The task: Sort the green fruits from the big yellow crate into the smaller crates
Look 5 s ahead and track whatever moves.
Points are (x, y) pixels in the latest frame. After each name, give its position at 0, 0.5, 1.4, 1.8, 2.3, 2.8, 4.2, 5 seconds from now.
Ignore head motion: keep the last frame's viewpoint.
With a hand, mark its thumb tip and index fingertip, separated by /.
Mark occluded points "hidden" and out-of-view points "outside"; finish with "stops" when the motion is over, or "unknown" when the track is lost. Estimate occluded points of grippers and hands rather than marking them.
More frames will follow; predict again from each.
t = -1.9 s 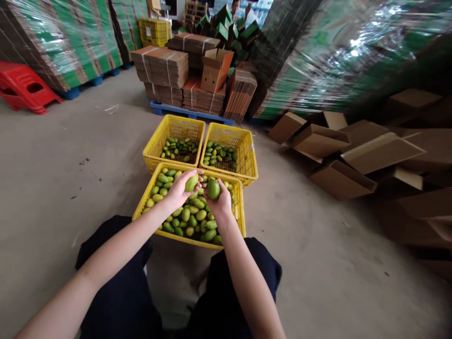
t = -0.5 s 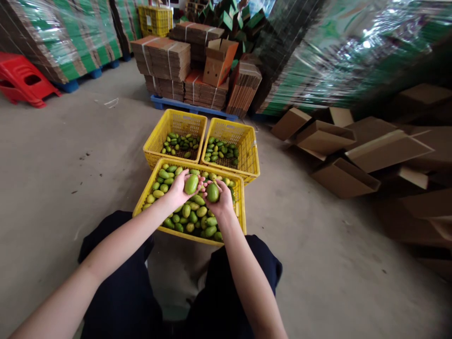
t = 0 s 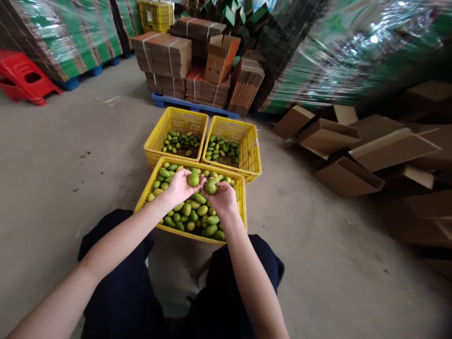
light green mango: (194, 179) (195, 174) (197, 172) (186, 169) (182, 169) (191, 175) (209, 179) (199, 173)
dark green mango: (210, 186) (218, 175) (211, 182) (218, 182) (221, 191) (215, 191) (222, 185) (222, 178)
left hand: (191, 172)/(199, 169) (202, 186)/(201, 164) (196, 167)/(198, 168) (180, 158)/(191, 158) (180, 159)/(191, 164) (187, 168)/(196, 170) (207, 190)/(207, 173) (198, 164)/(202, 151)
right hand: (214, 181)/(215, 177) (210, 182)/(220, 168) (213, 175)/(213, 172) (224, 178)/(218, 174) (222, 178)/(222, 182) (219, 182)/(216, 181) (210, 190)/(226, 180) (237, 163)/(230, 160)

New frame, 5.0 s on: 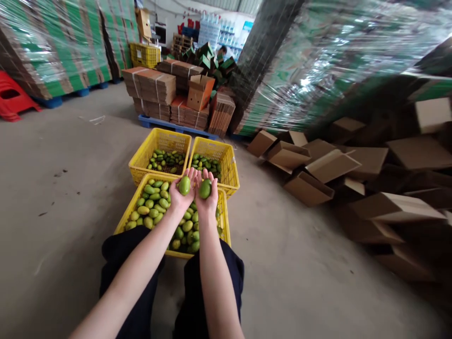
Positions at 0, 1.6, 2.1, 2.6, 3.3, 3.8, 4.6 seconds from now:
light green mango: (184, 186) (177, 151) hidden hidden hidden hidden hidden
dark green mango: (205, 189) (222, 208) (186, 265) (206, 159) hidden hidden hidden
light green mango: hidden hidden hidden hidden hidden (176, 204) (171, 214)
left hand: (183, 177)/(187, 166) (170, 209)/(169, 202) (157, 235)/(158, 227) (156, 229)/(156, 222) (166, 218)/(167, 210) (172, 217)/(174, 199) (175, 220)/(173, 210)
right hand: (217, 175)/(211, 173) (224, 198)/(224, 196) (175, 267)/(170, 267) (227, 180)/(224, 181) (183, 213)/(186, 208) (174, 204)/(176, 202) (191, 243)/(190, 238)

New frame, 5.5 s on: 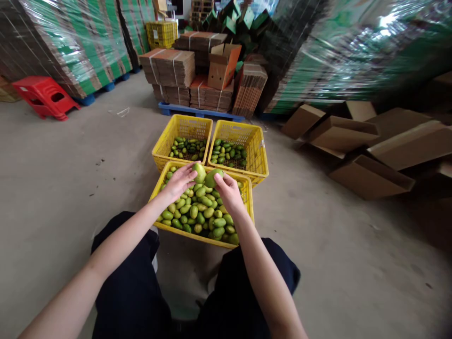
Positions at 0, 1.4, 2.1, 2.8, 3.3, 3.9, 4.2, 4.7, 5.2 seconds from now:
light green mango: (198, 173) (189, 180) (189, 180) (189, 180) (191, 179) (195, 179) (194, 181) (188, 182) (199, 170)
left hand: (199, 173)/(199, 164) (194, 168)/(196, 172) (190, 166)/(196, 174) (187, 175)/(196, 173) (190, 173)/(200, 173) (199, 188)/(200, 174) (199, 186)/(202, 176) (189, 173)/(197, 174) (192, 160)/(198, 155)
right hand: (214, 175)/(210, 175) (212, 168)/(209, 178) (209, 170)/(209, 178) (213, 174)/(209, 180) (210, 169)/(207, 177) (201, 186)/(208, 172) (200, 187)/(208, 173) (214, 172)/(206, 175) (229, 169)/(220, 164)

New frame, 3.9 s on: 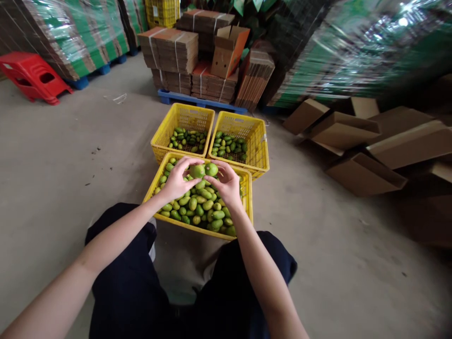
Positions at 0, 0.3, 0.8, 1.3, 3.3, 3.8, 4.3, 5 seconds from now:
light green mango: (197, 170) (197, 172) (190, 173) (202, 161) (160, 164) (195, 153) (230, 143) hidden
green mango: (211, 169) (211, 171) (216, 176) (221, 169) (177, 119) hidden hidden hidden
left hand: (202, 180)/(203, 165) (201, 178)/(205, 168) (192, 164)/(199, 165) (194, 151)/(201, 146) (159, 159)/(157, 153) unknown
right hand: (203, 178)/(211, 164) (203, 179)/(211, 165) (218, 164)/(209, 166) (232, 162)/(224, 156) (198, 137)/(197, 140) unknown

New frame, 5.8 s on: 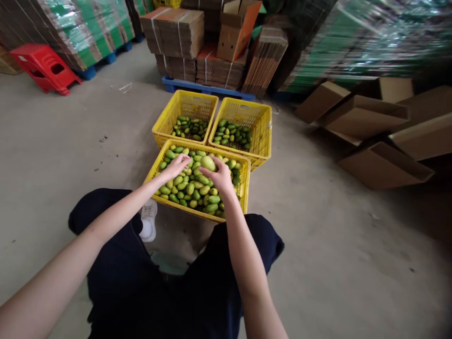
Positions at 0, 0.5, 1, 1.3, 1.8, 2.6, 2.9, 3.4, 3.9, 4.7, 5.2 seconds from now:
pale green mango: (208, 164) (238, 156) (237, 156) (229, 156) (214, 157) (216, 158) (209, 155) (202, 160) (209, 154) (202, 165) (202, 167)
yellow-green mango: hidden hidden hidden (186, 177) (197, 151) (201, 153) (197, 152) (193, 156) (195, 153) (182, 159) (183, 159)
left hand: (189, 160)/(191, 161) (187, 179)/(189, 182) (179, 190)/(186, 186) (187, 183)/(188, 176) (194, 152)/(198, 143) (203, 161)/(202, 147) (199, 156)/(201, 147) (194, 151)/(195, 155) (195, 157)/(195, 144) (185, 147)/(189, 153) (182, 144)/(188, 153)
right hand: (197, 167)/(204, 159) (229, 156)/(234, 149) (227, 157)/(232, 150) (220, 155)/(228, 151) (206, 161)/(215, 155) (211, 163)/(219, 156) (201, 161)/(210, 152) (201, 154)/(201, 157) (205, 158)/(211, 144) (206, 151)/(201, 160) (206, 151)/(198, 157)

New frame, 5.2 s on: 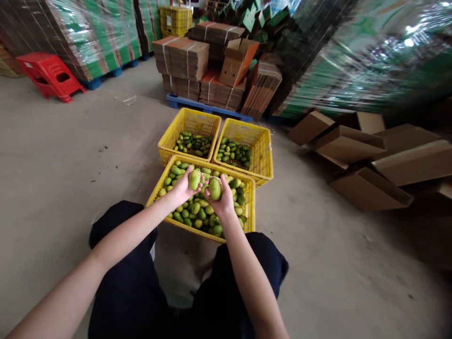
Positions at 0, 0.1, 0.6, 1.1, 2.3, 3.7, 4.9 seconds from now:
pale green mango: (215, 188) (214, 188) (213, 187) (212, 185) (223, 179) (218, 190) (221, 201)
yellow-green mango: (194, 179) (194, 178) (195, 178) (200, 178) (203, 175) (195, 180) (193, 191)
left hand: (194, 163)/(200, 173) (193, 164)/(201, 173) (194, 174)/(201, 172) (201, 169)/(204, 175) (209, 175)/(207, 168) (197, 165)/(204, 173) (203, 176)/(204, 191)
right hand: (220, 173)/(210, 178) (217, 176)/(211, 177) (218, 183)/(213, 178) (215, 177)/(210, 178) (216, 181)/(222, 170) (220, 174)/(212, 179) (220, 182)/(216, 197)

